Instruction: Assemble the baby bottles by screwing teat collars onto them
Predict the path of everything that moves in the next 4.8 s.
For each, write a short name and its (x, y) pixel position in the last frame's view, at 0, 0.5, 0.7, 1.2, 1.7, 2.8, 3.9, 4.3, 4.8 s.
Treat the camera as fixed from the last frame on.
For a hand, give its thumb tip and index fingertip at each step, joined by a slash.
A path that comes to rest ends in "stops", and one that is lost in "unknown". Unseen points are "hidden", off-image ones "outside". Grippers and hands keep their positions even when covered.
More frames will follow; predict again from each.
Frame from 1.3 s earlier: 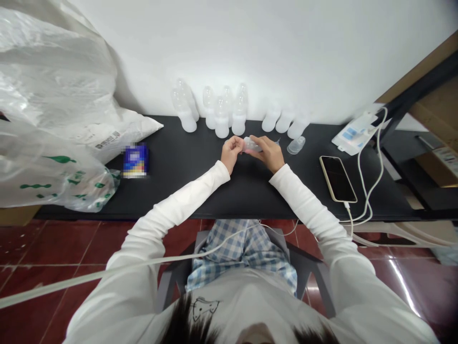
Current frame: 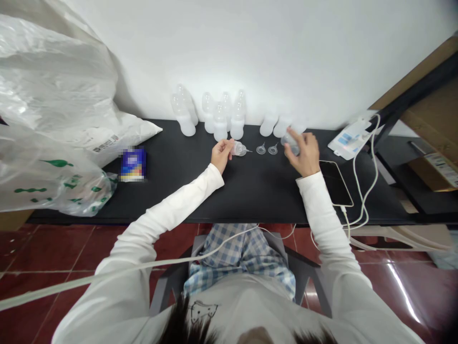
clear bottle cap: (291, 142) (302, 143) stops
white screw collar: (236, 148) (241, 147) (244, 147) (242, 155) (216, 143) (218, 150) stops
clear silicone teat: (243, 150) (248, 147) (252, 149) (248, 156) (283, 151) (283, 155) stops
frosted baby bottle: (185, 122) (185, 122) (185, 122) (185, 122) (185, 122) (206, 128) (227, 144) (230, 139) (270, 121)
clear bottle cap: (177, 102) (177, 102) (177, 102) (177, 102) (177, 102) (221, 117) (258, 146) (279, 142) (326, 131)
white screw collar: (181, 113) (181, 113) (181, 113) (181, 113) (181, 113) (214, 122) (247, 145) (270, 142) (319, 133)
clear silicone teat: hidden hidden hidden hidden hidden hidden (255, 146) (275, 142) (322, 131)
left hand: (235, 136)/(230, 151) (242, 143)/(239, 148) (246, 149)/(241, 150) (247, 148)/(246, 149) (216, 139)/(207, 141) (212, 135)/(202, 121) (216, 135)/(222, 141) (218, 132)/(223, 137) (276, 131)/(269, 116)
right hand: (285, 145)/(288, 131) (294, 140)/(306, 136) (276, 143)/(278, 138) (245, 158)/(251, 157) (279, 154)/(281, 150) (266, 138)/(260, 128) (249, 156)/(250, 140) (264, 146)/(264, 141) (312, 131)/(325, 118)

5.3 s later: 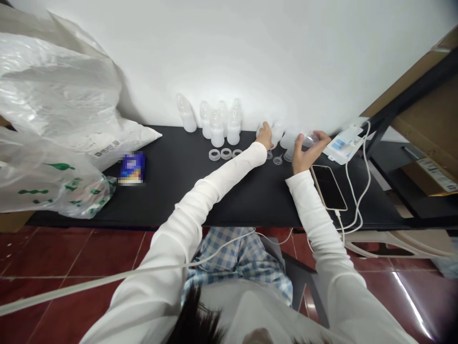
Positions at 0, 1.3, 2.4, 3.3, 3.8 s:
clear bottle cap: (312, 140) (252, 158) (295, 141) stops
white screw collar: (304, 140) (240, 157) (225, 150) (227, 160) (197, 155)
clear silicone teat: (310, 140) (247, 157) (234, 149) (236, 159) (266, 162)
left hand: (282, 140)/(275, 126) (246, 148)/(238, 156) (226, 148)/(224, 152) (229, 148)/(233, 155) (203, 156)/(194, 150)
right hand: (300, 137)/(312, 130) (247, 166)/(243, 160) (286, 137)/(297, 128) (240, 163)/(237, 164) (269, 165)/(264, 161)

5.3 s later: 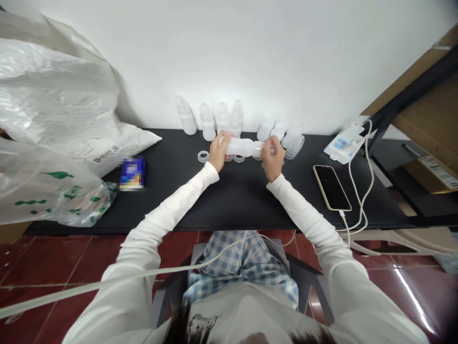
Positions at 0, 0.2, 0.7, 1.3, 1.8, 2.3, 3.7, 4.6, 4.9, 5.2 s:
frosted baby bottle: (235, 146) (227, 149) (230, 137) (262, 134) (267, 137) stops
clear bottle cap: (262, 149) (256, 158) (297, 158) (298, 161) (298, 156) (267, 154) (295, 159) stops
white screw collar: (249, 148) (245, 155) (287, 157) (288, 161) (287, 155) (257, 154) (241, 157) (240, 168) stops
clear silicone teat: (257, 148) (253, 157) (294, 158) (295, 161) (295, 156) hidden (248, 157) (264, 164) (280, 163) (279, 163)
left hand: (235, 136)/(233, 142) (225, 129)/(224, 147) (226, 134)/(227, 138) (261, 146)/(257, 133) (266, 141)/(264, 136) (256, 160)/(252, 162) (241, 153)/(237, 159) (238, 161)/(235, 168) (232, 160)/(233, 166) (232, 157)/(232, 155)

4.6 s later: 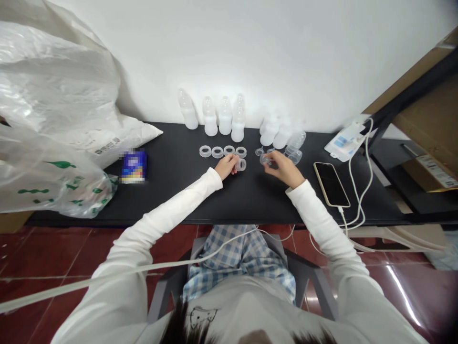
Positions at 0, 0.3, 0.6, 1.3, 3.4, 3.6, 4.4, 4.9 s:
white screw collar: (218, 152) (218, 152) (218, 152) (198, 155) (193, 154) stops
white screw collar: (241, 164) (241, 161) (240, 162) (225, 163) (215, 165) stops
clear silicone teat: (266, 160) (282, 160) (280, 160) hidden hidden hidden (278, 162) (278, 162)
frosted baby bottle: (238, 131) (238, 131) (238, 131) (238, 131) (232, 146) (225, 140) (240, 146) (246, 149)
clear bottle cap: (239, 110) (239, 110) (239, 110) (239, 110) (259, 154) (279, 150) (316, 145) (300, 154)
white screw collar: (238, 120) (238, 120) (238, 120) (238, 120) (247, 152) (240, 143) (245, 138) (258, 149)
clear silicone teat: hidden hidden hidden hidden (255, 154) (249, 144) (248, 133) (265, 149)
white screw collar: (229, 150) (229, 150) (222, 150) (208, 149) (204, 149) stops
white screw collar: (241, 152) (241, 152) (241, 152) (222, 152) hidden (215, 155) stops
left hand: (239, 156)/(236, 164) (233, 156)/(234, 162) (234, 153)/(234, 151) (232, 161)/(230, 152) (227, 127)/(223, 143) (216, 124)/(219, 138) (243, 156)/(240, 139) (241, 158)/(246, 142)
right hand: (265, 164)/(263, 159) (285, 163)/(283, 158) (282, 161)/(280, 153) (249, 135)/(250, 127) (260, 160)/(255, 164) (270, 152)/(268, 151) (311, 141)/(317, 133) (292, 147)/(302, 146)

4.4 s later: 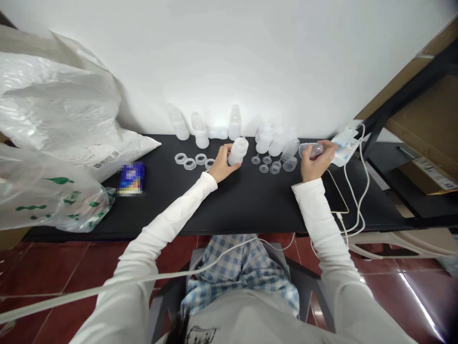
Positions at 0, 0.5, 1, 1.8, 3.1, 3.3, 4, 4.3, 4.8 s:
frosted baby bottle: (236, 154) (242, 157) (248, 163) (242, 161) (229, 150) (237, 141) (253, 138) stops
clear bottle cap: (310, 151) (295, 160) stops
white screw collar: (241, 146) (254, 156) (267, 159) (260, 160) (269, 159) (274, 149) (277, 149) (264, 156) (261, 157)
clear silicone teat: (243, 141) (261, 156) hidden hidden (276, 160) (280, 152) (282, 152) (269, 158) (266, 160)
left hand: (239, 164)/(236, 148) (237, 166)/(242, 150) (251, 171)/(248, 156) (236, 155)/(238, 154) (214, 138)/(221, 150) (233, 141)/(228, 142) (245, 154)/(236, 139) (195, 152)/(193, 149) (208, 162)/(196, 149)
right hand: (305, 147)/(311, 140) (287, 154)/(298, 152) (271, 147)/(262, 158) (263, 146)/(261, 166) (262, 157)/(263, 157) (266, 154)/(275, 144) (269, 150)/(281, 140) (256, 158)/(266, 150) (254, 159)/(262, 152)

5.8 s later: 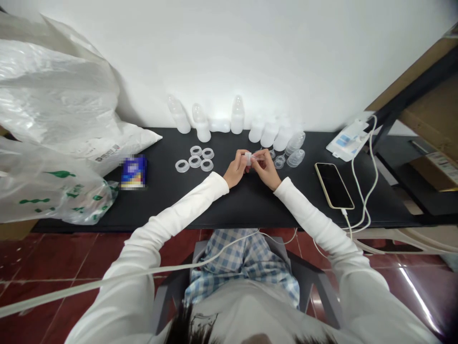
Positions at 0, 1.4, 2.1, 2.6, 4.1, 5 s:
white screw collar: (247, 159) (220, 153) (220, 153) (220, 153) hidden hidden
frosted baby bottle with teat collar: (203, 130) (203, 130) (199, 127) (205, 129) hidden (238, 153)
clear bottle cap: (198, 111) (198, 111) (191, 115) (195, 109) (308, 147) (303, 150)
left hand: (247, 153)/(250, 155) (218, 164)/(217, 152) (214, 136)/(194, 122) (210, 138)/(196, 122) unknown
right hand: (251, 158)/(255, 157) (258, 158)/(258, 150) (261, 156)/(258, 153) (260, 155)/(257, 151) (302, 146)/(309, 140) (252, 152)/(254, 151)

